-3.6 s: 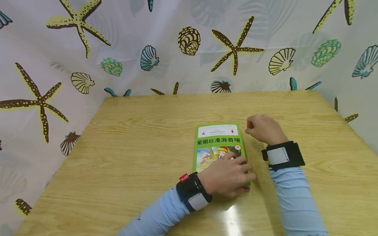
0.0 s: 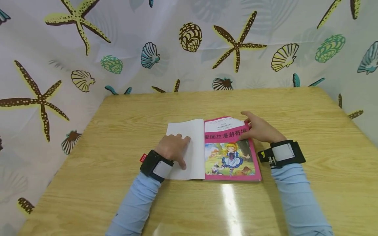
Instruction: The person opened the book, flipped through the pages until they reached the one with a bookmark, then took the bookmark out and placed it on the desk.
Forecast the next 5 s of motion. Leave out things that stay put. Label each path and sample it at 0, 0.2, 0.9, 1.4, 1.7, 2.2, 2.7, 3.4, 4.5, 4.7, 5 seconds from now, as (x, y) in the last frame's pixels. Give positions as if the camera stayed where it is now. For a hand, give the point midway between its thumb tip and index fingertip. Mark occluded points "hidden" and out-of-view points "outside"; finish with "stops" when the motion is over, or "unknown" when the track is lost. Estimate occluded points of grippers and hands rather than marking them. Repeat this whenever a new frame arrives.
left hand: (188, 154) (189, 154) (189, 154) (185, 149) (183, 151) (184, 146) (182, 136) (192, 149) (191, 149) unknown
right hand: (238, 124) (244, 120) (230, 118) (209, 144) (206, 153) (205, 157) (205, 158) (206, 156) (239, 133) stops

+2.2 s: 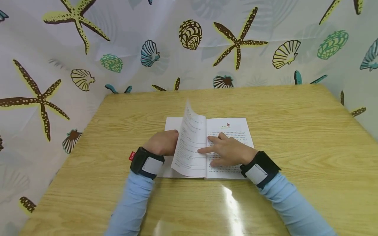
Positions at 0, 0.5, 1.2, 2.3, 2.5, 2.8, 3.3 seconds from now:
left hand: (184, 145) (182, 135) (192, 148) (192, 147) unknown
right hand: (206, 156) (206, 156) (206, 155) (240, 131) (239, 130) stops

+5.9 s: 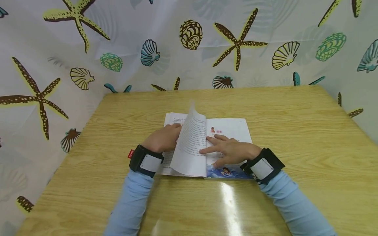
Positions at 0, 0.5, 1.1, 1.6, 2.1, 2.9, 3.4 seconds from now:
right hand: (207, 157) (207, 157) (221, 147) (240, 131) (240, 132) (239, 129) (245, 135)

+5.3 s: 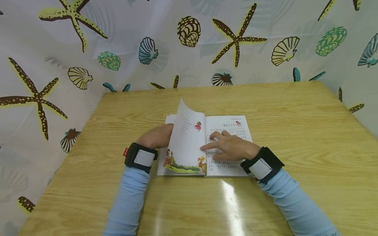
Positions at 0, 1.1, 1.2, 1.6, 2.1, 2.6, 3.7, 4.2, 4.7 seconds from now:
left hand: (181, 130) (188, 144) stops
right hand: (208, 151) (210, 151) (212, 150) (231, 138) (238, 132) (238, 131) (236, 126) (245, 128) (245, 134)

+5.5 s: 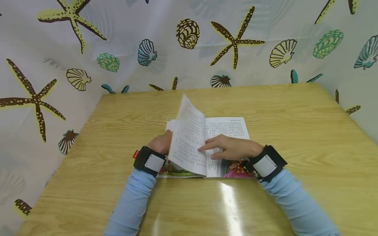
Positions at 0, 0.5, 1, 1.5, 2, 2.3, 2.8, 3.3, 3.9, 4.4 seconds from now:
left hand: (184, 140) (182, 124) (186, 142) (188, 146) unknown
right hand: (206, 152) (204, 159) (205, 158) (232, 138) (238, 131) (237, 130) (233, 128) (242, 123) (208, 151) (206, 155)

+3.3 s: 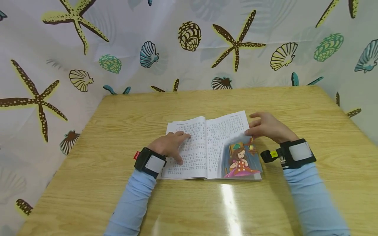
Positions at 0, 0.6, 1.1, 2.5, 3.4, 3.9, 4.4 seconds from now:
left hand: (188, 148) (184, 143) (183, 134) unknown
right hand: (243, 125) (209, 153) (207, 157) (235, 136) (244, 136) (244, 132) (238, 130)

